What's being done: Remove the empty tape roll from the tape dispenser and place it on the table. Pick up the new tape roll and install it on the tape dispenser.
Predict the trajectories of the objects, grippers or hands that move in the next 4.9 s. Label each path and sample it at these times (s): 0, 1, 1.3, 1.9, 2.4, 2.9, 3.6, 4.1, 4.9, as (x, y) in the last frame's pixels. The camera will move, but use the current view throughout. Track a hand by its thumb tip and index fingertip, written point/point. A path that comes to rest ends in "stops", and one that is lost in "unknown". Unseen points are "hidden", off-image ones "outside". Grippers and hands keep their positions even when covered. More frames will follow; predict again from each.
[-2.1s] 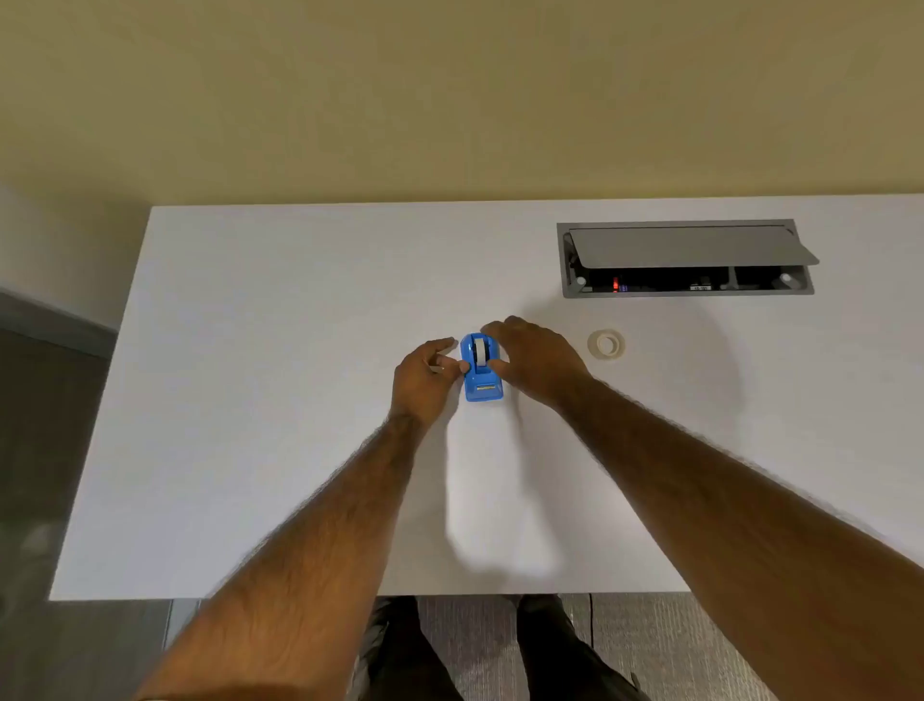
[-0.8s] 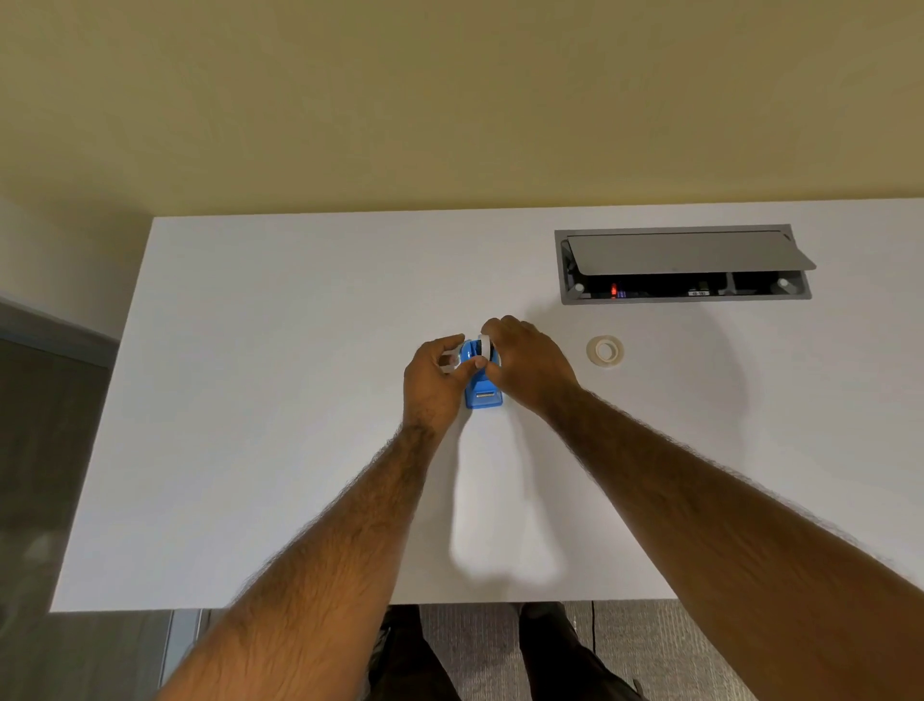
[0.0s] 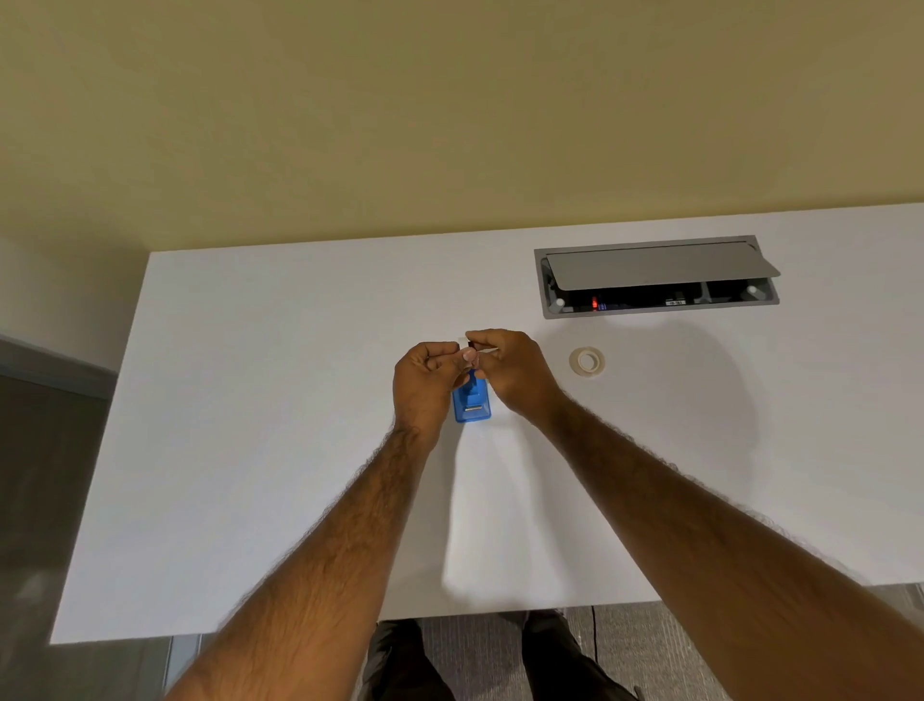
empty white tape roll: (469, 351) (455, 314) (458, 295) stops
full beige tape roll: (586, 361) (586, 361) (586, 361) (586, 361) (586, 361) (586, 361) (582, 365) (497, 346) (469, 344)
black tape spindle: (472, 348) (483, 367) (496, 379) (508, 383) (476, 358) (453, 353) (451, 355) (458, 339) (456, 339)
left hand: (464, 354)/(456, 355) (462, 321)/(448, 298) (465, 309)/(454, 287) (466, 306)/(454, 289) (467, 357)/(468, 349) (448, 359)/(451, 355) (446, 365)/(448, 347) (455, 353)/(455, 333) (451, 354)/(453, 336)
right hand: (477, 350)/(475, 346) (489, 372)/(492, 381) (504, 384)/(507, 386) (514, 387)/(508, 384) (479, 361)/(481, 356) (511, 350)/(512, 343) (590, 379)/(588, 356) (499, 365)/(496, 335) (468, 350)/(474, 319)

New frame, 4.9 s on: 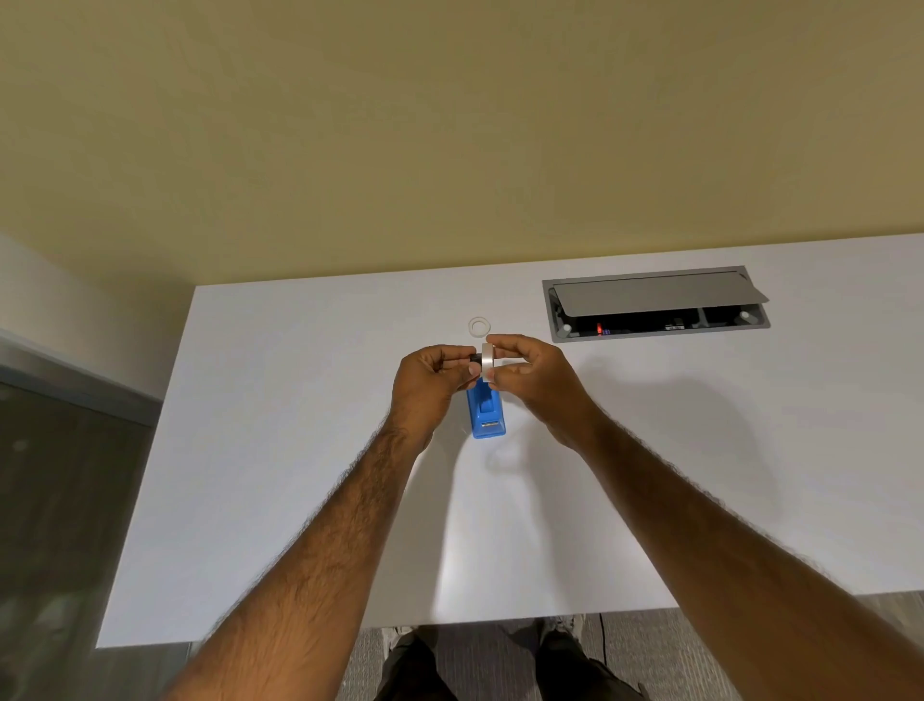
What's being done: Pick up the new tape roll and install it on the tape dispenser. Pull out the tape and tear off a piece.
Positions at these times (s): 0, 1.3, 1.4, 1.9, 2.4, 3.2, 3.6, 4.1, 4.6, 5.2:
full beige tape roll: (488, 363) (489, 402) (489, 399) (489, 396) (487, 384) (483, 387) stops
black tape spindle: (476, 358) (481, 399) stops
left hand: (472, 372)/(473, 356) (476, 410)/(480, 397) (476, 408)/(480, 397) (468, 406)/(472, 393) (459, 393)/(466, 371) (468, 403)/(467, 389) (467, 403)/(469, 387) (451, 410)/(454, 397) (450, 399)/(460, 381) (488, 412)/(480, 385)
right hand: (487, 368)/(492, 341) (489, 417)/(499, 414) (486, 416)/(498, 415) (488, 411)/(481, 388) (488, 393)/(485, 375) (480, 397)/(481, 378) (486, 403)/(483, 378) (514, 412)/(507, 388) (510, 406)/(493, 391) (499, 399)/(489, 384)

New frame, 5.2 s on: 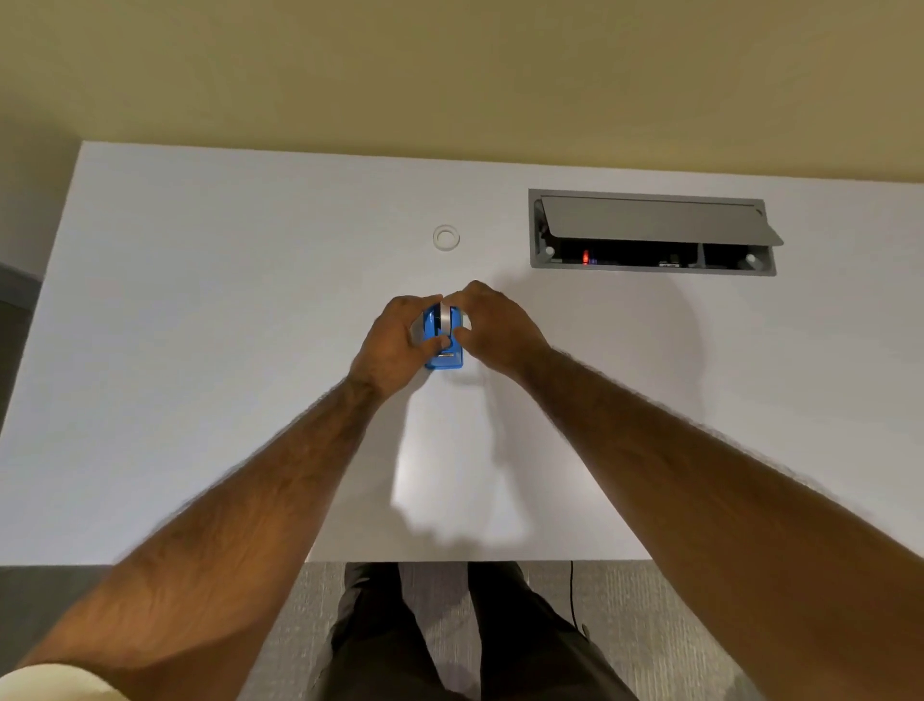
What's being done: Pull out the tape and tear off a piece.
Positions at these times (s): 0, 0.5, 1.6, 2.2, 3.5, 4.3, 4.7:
right hand: (458, 325)/(449, 307) (447, 318)/(452, 305) (452, 293)/(458, 302) (448, 290)/(456, 298) (452, 293)/(453, 303) (452, 302)/(453, 301) (455, 293)/(457, 305)

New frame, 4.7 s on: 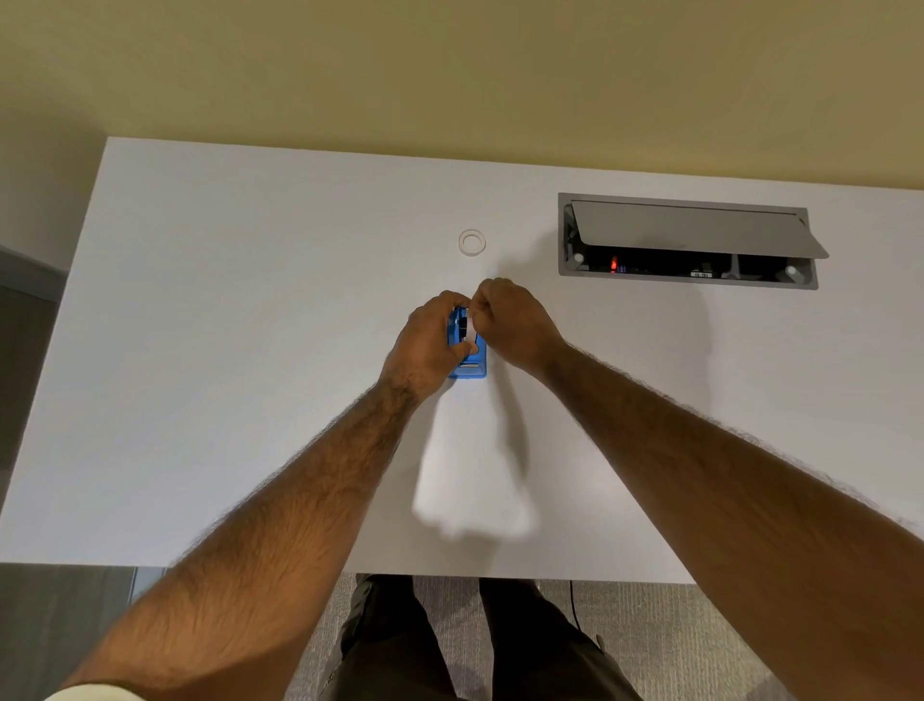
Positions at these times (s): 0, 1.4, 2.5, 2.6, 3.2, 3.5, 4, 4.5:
left hand: (475, 348)/(465, 308) (465, 319)/(461, 309) (452, 323)/(461, 310) (447, 321)/(455, 311) (468, 388)/(460, 307) (478, 383)/(460, 318) stops
right hand: (482, 303)/(484, 316) (492, 333)/(485, 358) (470, 352)/(467, 351) (470, 354)/(467, 353) (474, 352)/(466, 360) (473, 354)/(466, 361) (473, 363)/(467, 364) (474, 376)/(470, 375)

